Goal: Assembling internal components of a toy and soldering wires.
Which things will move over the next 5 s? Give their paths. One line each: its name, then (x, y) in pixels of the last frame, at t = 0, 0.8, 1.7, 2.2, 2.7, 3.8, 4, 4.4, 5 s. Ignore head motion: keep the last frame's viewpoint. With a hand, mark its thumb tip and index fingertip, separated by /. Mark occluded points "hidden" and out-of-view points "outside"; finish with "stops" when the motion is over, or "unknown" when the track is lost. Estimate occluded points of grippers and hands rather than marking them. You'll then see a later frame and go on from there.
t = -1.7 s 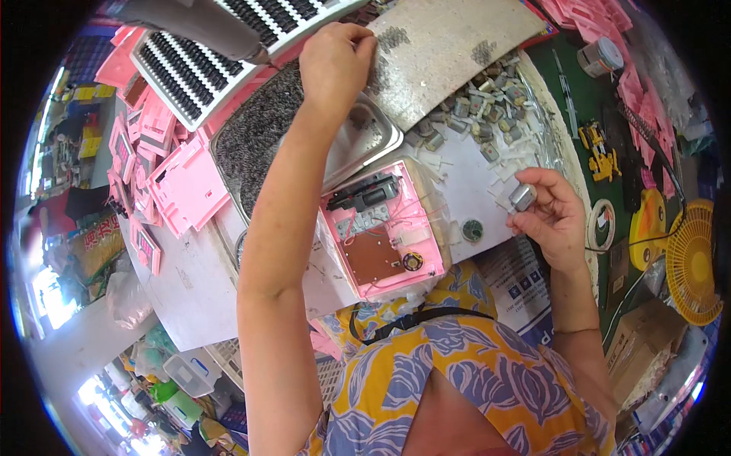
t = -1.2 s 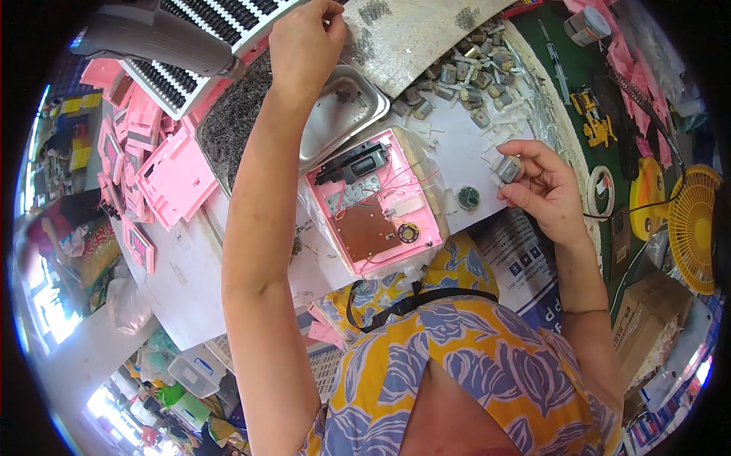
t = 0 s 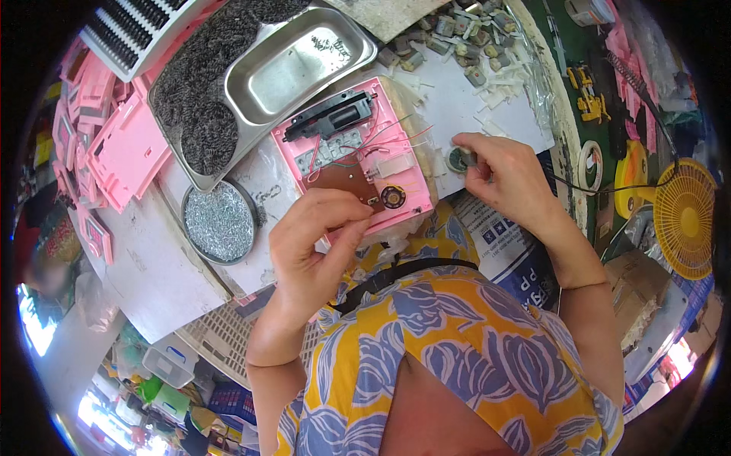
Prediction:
small silver motor: (471, 161) (413, 197) (405, 233) (416, 221) (487, 151) (382, 132) (381, 132) hidden hidden
thin red and pink wires: (391, 145) (391, 145) (391, 145) (391, 145) hidden (333, 141) (332, 137) (353, 153) (371, 153)
left hand: (357, 224)/(360, 213) (401, 228)/(387, 189) (385, 240)/(374, 229) (384, 233)/(372, 214) (394, 156)/(379, 147) (338, 155)/(333, 152) (337, 152)/(331, 149) (348, 166)/(339, 141) (352, 171)/(346, 162)
right hand: (471, 169)/(456, 137) (418, 221)/(393, 177) (409, 245)/(405, 227) (428, 223)/(415, 208) (487, 163)/(486, 134) (397, 141)/(390, 121) (401, 140)/(393, 120) (367, 159)/(367, 147) (379, 155)/(375, 144)

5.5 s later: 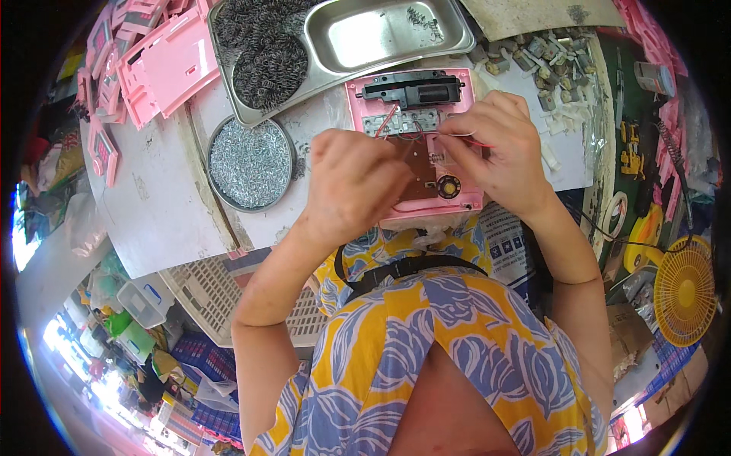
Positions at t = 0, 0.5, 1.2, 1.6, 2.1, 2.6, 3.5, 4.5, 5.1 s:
black soldering iron: (670, 146) (670, 146) (687, 188) (662, 218) (569, 173) (563, 173) (557, 174) (559, 182) (565, 183)
thin red and pink wires: (448, 136) (465, 150) (462, 147) (462, 128) stops
left hand: (397, 174)/(399, 165) (441, 154)/(453, 132) (429, 142)/(434, 138) (443, 132)/(443, 124) stops
right hand: (445, 142)/(447, 132) (466, 167)/(471, 157) (679, 181)/(679, 178) (675, 237)/(674, 229) (533, 198)/(549, 182) (529, 195)/(543, 180) (517, 199)/(535, 184) stops

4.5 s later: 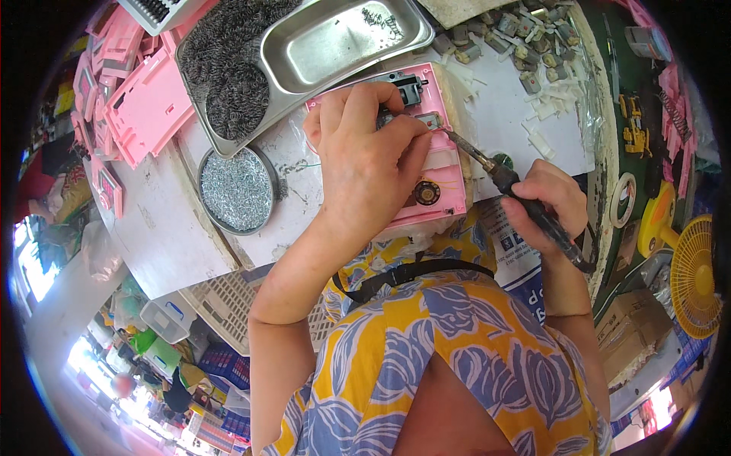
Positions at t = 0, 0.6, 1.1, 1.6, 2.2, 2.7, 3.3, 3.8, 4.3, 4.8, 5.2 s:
black soldering iron: (516, 192) (522, 190) (511, 196) (517, 195) (548, 182) (558, 178) (562, 177) (537, 177) (528, 175) (521, 180) (545, 179)
right hand: (499, 195)/(517, 185) (504, 193)/(520, 183) (496, 197)/(510, 189) (498, 194)/(515, 187) (536, 186)/(553, 170) (543, 182)/(564, 167) (540, 181)/(563, 166) (513, 181)/(532, 164) (503, 183)/(523, 166) (497, 184)/(512, 172) (519, 182)/(541, 171)

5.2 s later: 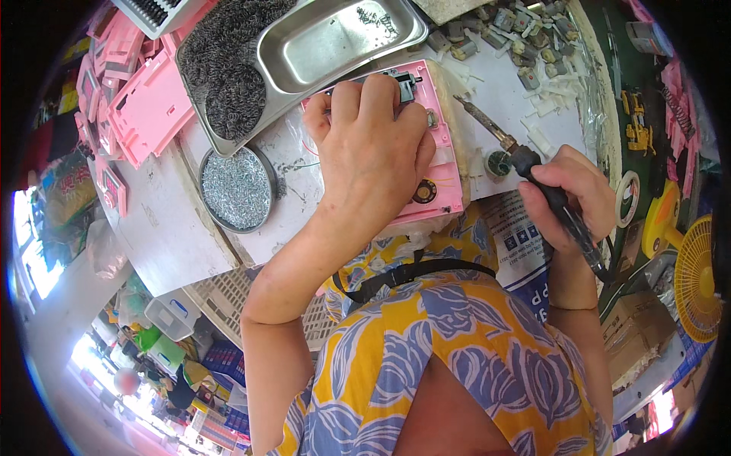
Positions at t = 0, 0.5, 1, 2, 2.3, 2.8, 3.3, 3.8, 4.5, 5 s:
black soldering iron: (536, 174) (535, 172) (535, 171) (463, 89) (438, 105) (444, 99) (441, 101) (509, 159) (481, 164) (475, 164)
thin red and pink wires: hidden hidden hidden (405, 138) (390, 129) (393, 127) (391, 130) (395, 114) (385, 111) (382, 112)
left hand: (422, 131)/(408, 127) (422, 131)/(407, 127) (426, 134)/(406, 126) (384, 135)/(377, 130) (382, 123)/(380, 116) (376, 137)/(382, 131) (383, 145)/(384, 137) (384, 129)/(374, 127) (375, 124)/(366, 126) (376, 125)/(366, 128)
right hand: (516, 179)/(537, 167) (517, 179)/(539, 165) (518, 178)/(539, 165) (437, 131)/(448, 66) (399, 154)/(416, 65) (401, 135)/(421, 63) (399, 136)/(413, 73) (507, 175)/(518, 139) (476, 177)/(482, 152) (468, 175)/(472, 155)

